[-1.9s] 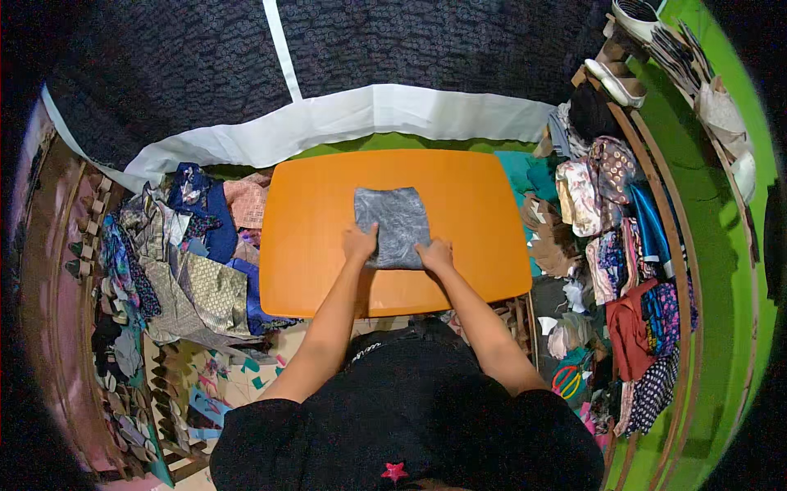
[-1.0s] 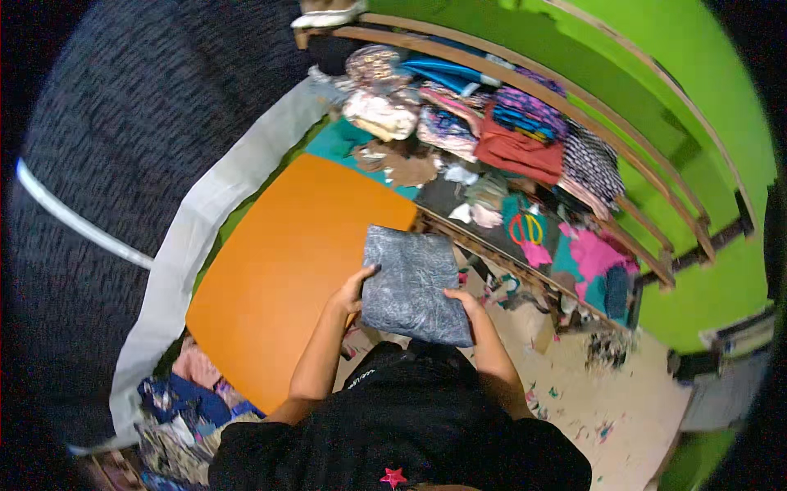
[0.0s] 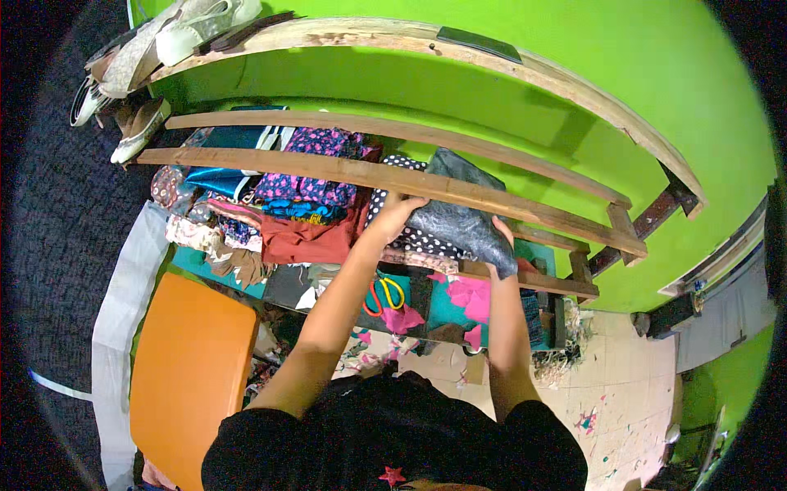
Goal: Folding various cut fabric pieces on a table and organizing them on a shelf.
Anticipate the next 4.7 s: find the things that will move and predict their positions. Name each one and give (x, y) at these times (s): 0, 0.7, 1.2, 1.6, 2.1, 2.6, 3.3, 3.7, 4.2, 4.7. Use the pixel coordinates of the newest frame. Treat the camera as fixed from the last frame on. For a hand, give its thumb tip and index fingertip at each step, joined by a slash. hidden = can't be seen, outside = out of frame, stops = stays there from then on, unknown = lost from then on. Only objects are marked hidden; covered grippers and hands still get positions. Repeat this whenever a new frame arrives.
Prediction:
folded dark grey fabric: (461, 215) (427, 195) (425, 201) (425, 201) hidden hidden hidden hidden hidden hidden
left hand: (426, 199)/(421, 184) (412, 210)/(402, 190) (391, 274)/(391, 252) (260, 412)/(254, 403) outside outside unknown
right hand: (497, 214)/(487, 204) (462, 188)/(463, 181) (465, 264)/(479, 254) (315, 362)/(313, 360) outside outside outside outside outside unknown

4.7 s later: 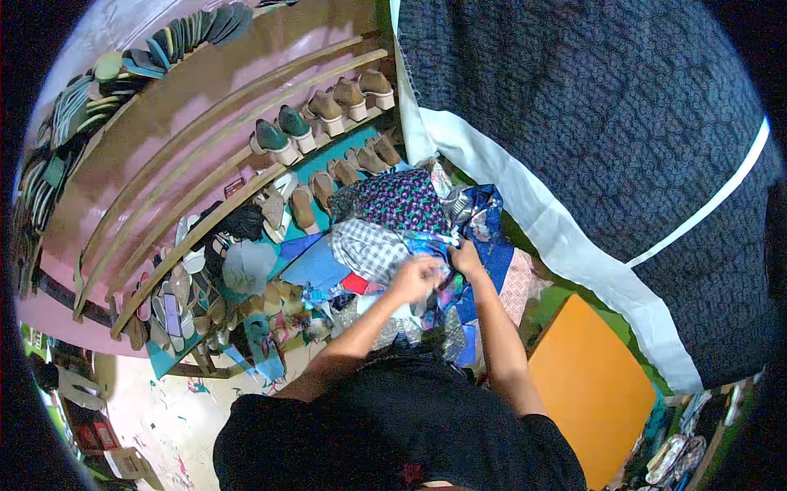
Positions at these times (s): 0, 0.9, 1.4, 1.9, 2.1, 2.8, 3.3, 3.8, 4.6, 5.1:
grey and white checked fabric: (369, 249) (433, 269) (448, 271) (435, 271) (439, 272) (468, 275) (457, 274) (378, 318) (504, 427) (580, 423)
navy fabric with small pink and green print: (396, 200) (438, 208) (440, 215) (448, 197) (437, 206) stops
shiny blue multicolour floral fabric: (429, 252) (498, 266) stops
left hand: (437, 275)/(437, 263) (445, 218)/(440, 208) (411, 272)/(405, 259) (430, 212)/(427, 192) (446, 244)/(457, 230) (436, 224)/(444, 213) (377, 290)/(372, 272) (238, 281)/(235, 270) (548, 419)/(572, 416) (514, 445)/(518, 428)
right hand: (445, 245)/(450, 240) (466, 236)/(488, 212) (502, 209)/(512, 202) (445, 280)/(451, 271) (460, 276)/(458, 274) (548, 277)/(534, 260) (533, 261)/(506, 259) (416, 349)/(413, 313) (595, 369)/(595, 354) (570, 444)/(580, 436)

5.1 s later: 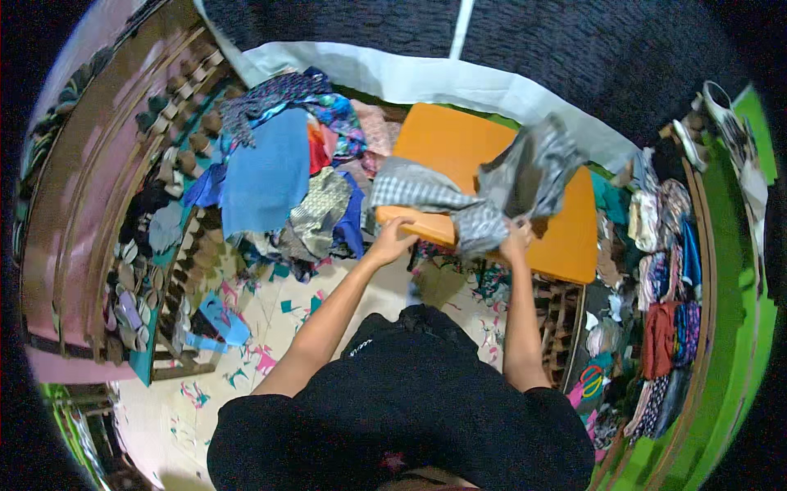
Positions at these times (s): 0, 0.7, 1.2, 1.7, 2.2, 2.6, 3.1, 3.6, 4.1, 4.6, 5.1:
grey and white checked fabric: (492, 203) (501, 210) (485, 160) (500, 147) (498, 206) (498, 217) (498, 238) (500, 247) (519, 223) (520, 196) (511, 186)
left hand: (416, 239)/(411, 220) (386, 185)/(381, 189) (370, 95)/(382, 92) (412, 174)/(415, 169) (451, 252)/(427, 244) (424, 242)/(420, 233) (416, 314)/(411, 311) (410, 330)/(402, 322) (477, 249)/(471, 245) (496, 173)/(497, 165) (476, 183)/(467, 164)
right hand: (504, 234)/(510, 222) (559, 253)/(561, 257) (525, 173)/(518, 177) (549, 160)/(539, 161) (505, 226)/(514, 226) (501, 259)/(506, 260) (483, 288)/(481, 288) (516, 304)/(516, 304) (517, 303)/(518, 305) (549, 211)/(554, 205) (546, 209)/(555, 199)

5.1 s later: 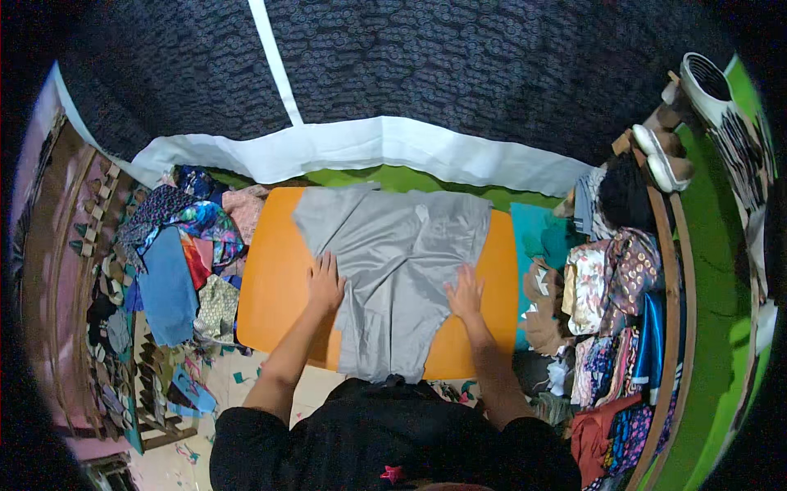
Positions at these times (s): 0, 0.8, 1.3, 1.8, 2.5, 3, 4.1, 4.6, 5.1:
grey and white checked fabric: (393, 268) (372, 267) (365, 271) (379, 275) (375, 286) (378, 304) (371, 353) (365, 360) (361, 363)
left hand: (344, 278)/(332, 256) (296, 281)/(277, 264) (303, 315)/(278, 303) (347, 298)/(321, 270) (319, 365)/(305, 358) (349, 393)/(348, 379) (354, 459)/(357, 437) (357, 441)/(364, 437) (347, 432)/(346, 418)
right hand: (445, 285)/(460, 267) (432, 293)/(450, 273) (459, 290)/(469, 282) (450, 285)/(470, 267) (447, 367)/(470, 364) (408, 394)/(417, 390) (395, 445)/(394, 433) (414, 432)/(394, 419) (386, 461)/(382, 446)

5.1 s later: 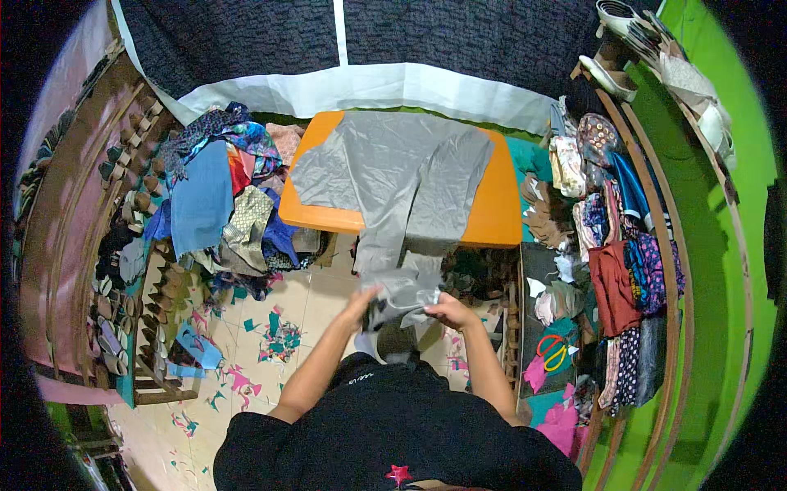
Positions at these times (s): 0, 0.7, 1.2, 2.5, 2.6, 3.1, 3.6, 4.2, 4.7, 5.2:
grey and white checked fabric: (403, 203) (396, 189) (406, 159) (411, 122) (405, 134) (400, 132) (403, 120) (426, 118) (423, 173) (419, 165)
left hand: (384, 290)/(380, 287) (364, 222)/(376, 224) (398, 181)/(401, 187) (421, 135)/(408, 131) (409, 127)/(394, 126) (382, 104)/(387, 92) (398, 116)/(404, 104) (400, 104)/(400, 105) (418, 128)/(416, 127) (400, 144)/(392, 136)
right hand: (426, 310)/(419, 299) (425, 264)/(430, 262) (470, 191)/(468, 178) (452, 157)/(452, 139) (442, 171)/(434, 150) (434, 192)/(432, 178) (421, 145)/(440, 129) (490, 147)/(492, 138) (487, 148)/(494, 149) (481, 157)/(497, 151)

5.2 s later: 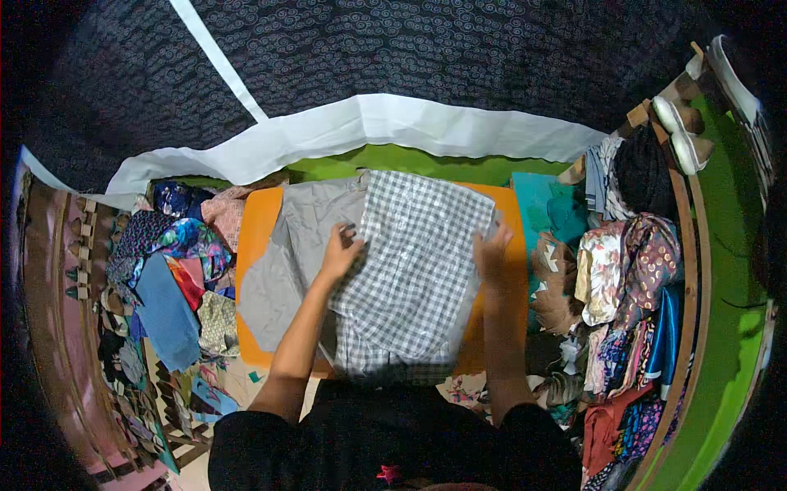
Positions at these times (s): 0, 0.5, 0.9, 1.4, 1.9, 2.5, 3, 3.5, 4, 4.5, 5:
grey and white checked fabric: (393, 270) (381, 288) (375, 296) (379, 298) (383, 312) (381, 325) (386, 324) (382, 325) (377, 330) (399, 346) (403, 334)
left hand: (363, 240)/(352, 223) (322, 337)/(322, 333) (339, 366)/(339, 359) (366, 370)/(363, 363) (354, 399)/(353, 390) (347, 411)/(339, 410) (331, 398)/(328, 394) (270, 329)/(258, 330) (240, 331)/(242, 324) (407, 397)/(399, 389) (361, 386)/(365, 378)
right hand: (480, 234)/(503, 222) (435, 345)/(444, 348) (423, 362)/(440, 361) (437, 355)/(462, 358) (446, 370)/(456, 370) (448, 398)/(454, 401) (462, 412)/(468, 403) (459, 423)/(465, 411) (459, 417)/(463, 406) (445, 425)/(448, 413) (448, 427)/(444, 418)

